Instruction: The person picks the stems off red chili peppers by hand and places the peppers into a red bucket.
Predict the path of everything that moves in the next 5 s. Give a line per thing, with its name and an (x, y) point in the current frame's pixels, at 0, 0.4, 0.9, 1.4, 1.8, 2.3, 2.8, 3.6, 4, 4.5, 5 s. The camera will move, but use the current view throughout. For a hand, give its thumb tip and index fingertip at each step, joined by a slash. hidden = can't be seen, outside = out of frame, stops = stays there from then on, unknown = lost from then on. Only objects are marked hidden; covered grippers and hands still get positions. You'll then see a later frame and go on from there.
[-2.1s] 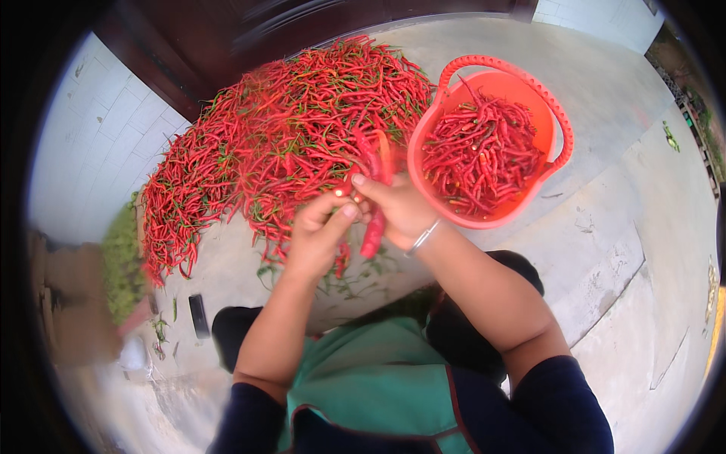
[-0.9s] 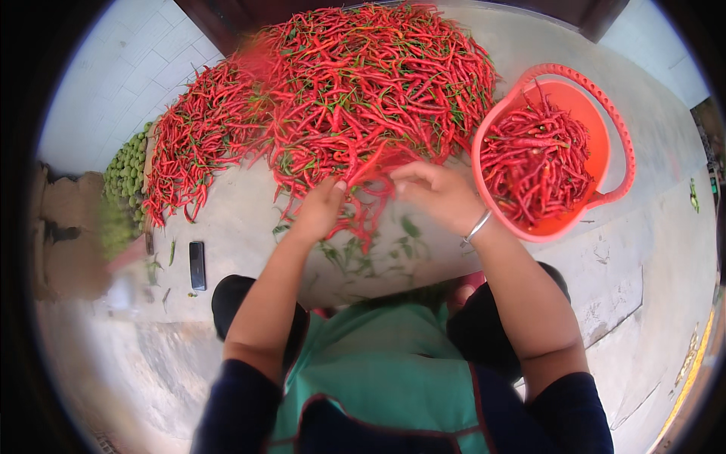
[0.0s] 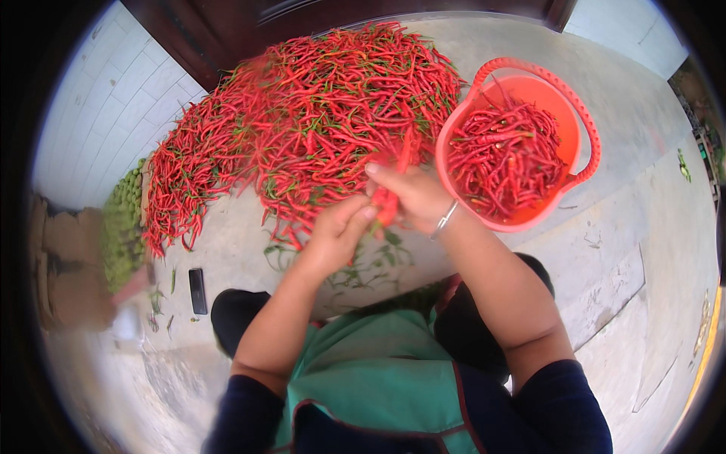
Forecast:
bunch of red chili peppers: (391, 187) (398, 181) (444, 150) (434, 134) (389, 158) (395, 170) hidden hidden hidden hidden hidden
bunch of red and orange chili peppers: hidden hidden hidden hidden hidden hidden hidden (395, 179) (396, 173) (378, 188) (426, 164)
left hand: (372, 209)/(379, 212) (380, 212)/(384, 223) (370, 238)/(364, 229) (360, 200)/(355, 191) (357, 181)/(356, 177) (368, 183)/(376, 189) (381, 262)/(379, 248) (370, 208)/(361, 195) (361, 209)/(358, 208) (358, 179)/(372, 177) (389, 207)/(393, 205)
right hand: (372, 166)/(373, 192) (381, 158)/(377, 181) (420, 144)/(418, 167) (412, 147)/(410, 161) (393, 168)/(389, 155) (390, 186)/(392, 182) (488, 141)/(496, 114) (419, 191)/(416, 184) (403, 182)/(407, 177) (371, 196)/(377, 182) (419, 162)/(409, 166)

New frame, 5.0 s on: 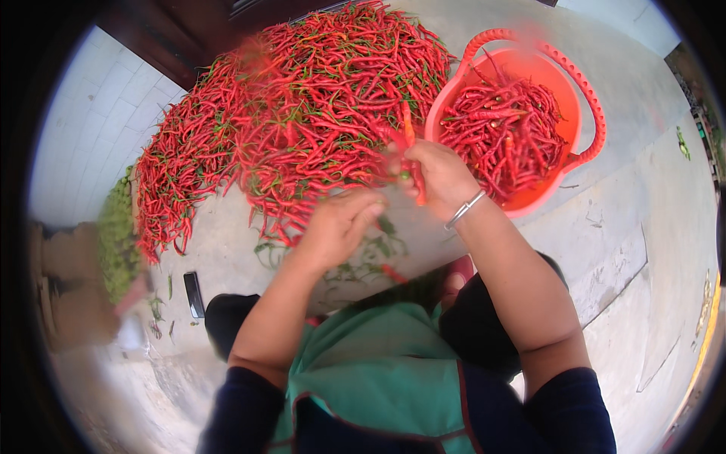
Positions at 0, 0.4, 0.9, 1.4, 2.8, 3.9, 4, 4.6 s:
bunch of red and orange chili peppers: (410, 153) (410, 142) (361, 189) (364, 205) (384, 258) hidden hidden hidden
small bunch of red chili peppers: hidden hidden hidden hidden hidden (345, 247) (343, 249) (354, 260)
left hand: (373, 203)/(377, 200) (362, 191)/(351, 201) (344, 197)/(347, 202) (351, 209)/(354, 207) (346, 248)/(356, 260) (330, 257)/(328, 249) (325, 255)/(323, 247) (351, 267)/(349, 265)
right hand: (401, 151)/(390, 157) (396, 155)/(391, 151) (360, 194)/(370, 194) (362, 224)/(369, 220) (369, 258)/(364, 247) (358, 259)/(357, 254) (351, 256)/(350, 251) (361, 263)/(366, 259)

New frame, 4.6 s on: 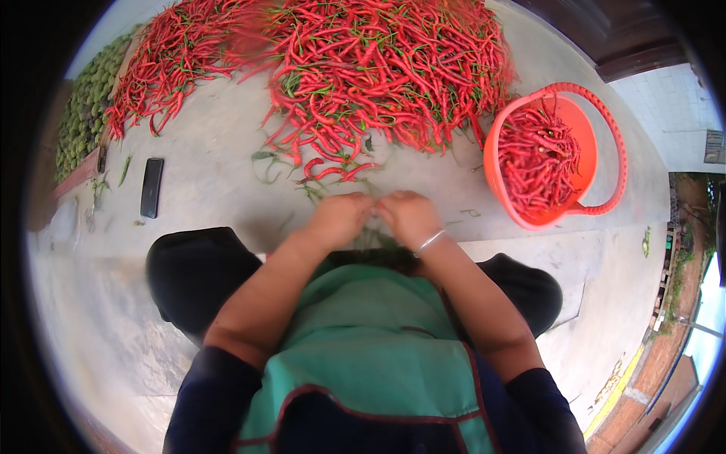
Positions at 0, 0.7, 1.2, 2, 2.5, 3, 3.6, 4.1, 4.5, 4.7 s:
small bunch of red chili peppers: (378, 207) hidden hidden (371, 183) (440, 206) hidden hidden hidden hidden hidden
bunch of red chili peppers: hidden hidden hidden hidden hidden hidden (349, 245) (384, 181) (392, 194) (402, 184)
left hand: (372, 212)/(369, 210) (348, 192)/(347, 186) (372, 213)/(369, 209) (363, 179)/(359, 173) (403, 207)/(396, 207) (327, 199)/(324, 195) (325, 207)/(324, 206) (353, 197)/(356, 211) (379, 203)/(380, 211) (353, 200)/(352, 191)
right hand: (384, 213)/(390, 211) (383, 205)/(381, 200) (379, 217)/(386, 215) (362, 182)/(366, 173) (441, 178)/(433, 186) (365, 203)/(370, 196) (340, 224)/(345, 212) (409, 157)/(406, 159) (388, 186)/(379, 191) (395, 187)/(391, 186)

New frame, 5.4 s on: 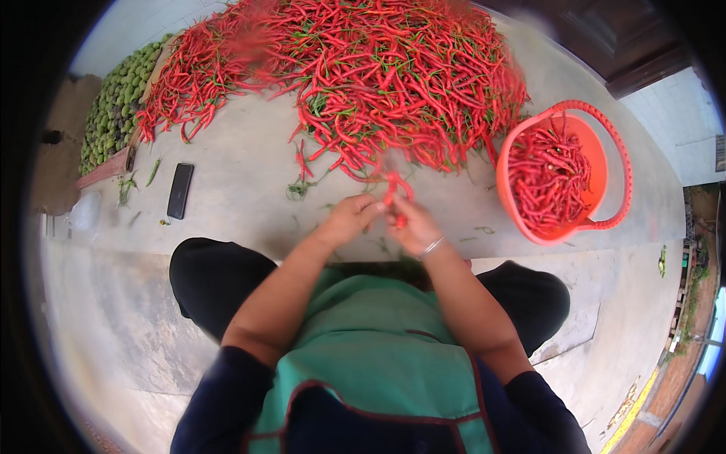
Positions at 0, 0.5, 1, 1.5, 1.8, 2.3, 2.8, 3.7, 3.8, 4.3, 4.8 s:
bunch of red chili peppers: (395, 196) (419, 193) (406, 201) (413, 207) (406, 204) (411, 203) (412, 187) (427, 189) (424, 187) (474, 181) hidden
left hand: (382, 207)/(379, 216) (382, 211)/(380, 210) (365, 201)/(362, 195) (340, 166)/(325, 161) (355, 178)/(338, 175) (351, 183)/(344, 185) (399, 202)/(399, 211) (405, 209)/(404, 222) (402, 209)/(400, 221) (408, 227)/(406, 223) (365, 224)/(362, 211)
right hand: (399, 192)/(385, 197) (403, 194)/(401, 200) (397, 201)/(396, 202) (405, 209)/(404, 207) (397, 208)/(399, 207) (401, 205)/(401, 203) (401, 190)/(402, 182) (424, 181)/(422, 174) (418, 184)/(416, 177) (473, 176)/(469, 171) (438, 184)/(432, 177)

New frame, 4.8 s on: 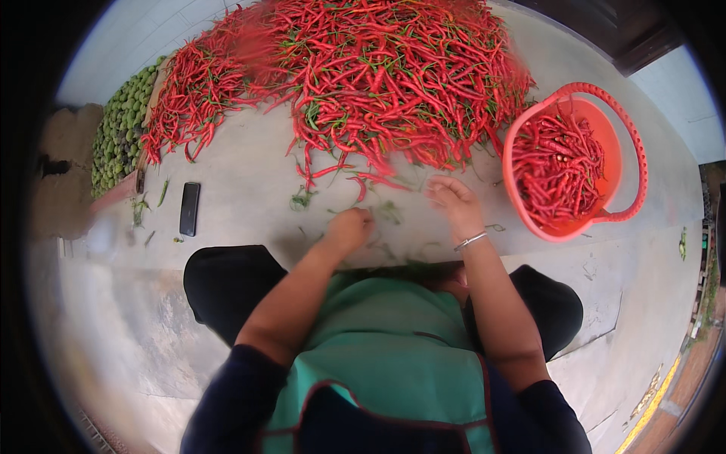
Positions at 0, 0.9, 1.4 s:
long red chili peppers: (377, 179) (376, 178) (394, 184)
left hand: (371, 229)/(368, 216) (376, 202)/(367, 179) (380, 207)/(378, 207)
right hand: (439, 186)/(434, 178) (371, 189)/(372, 190) (444, 182)/(434, 185)

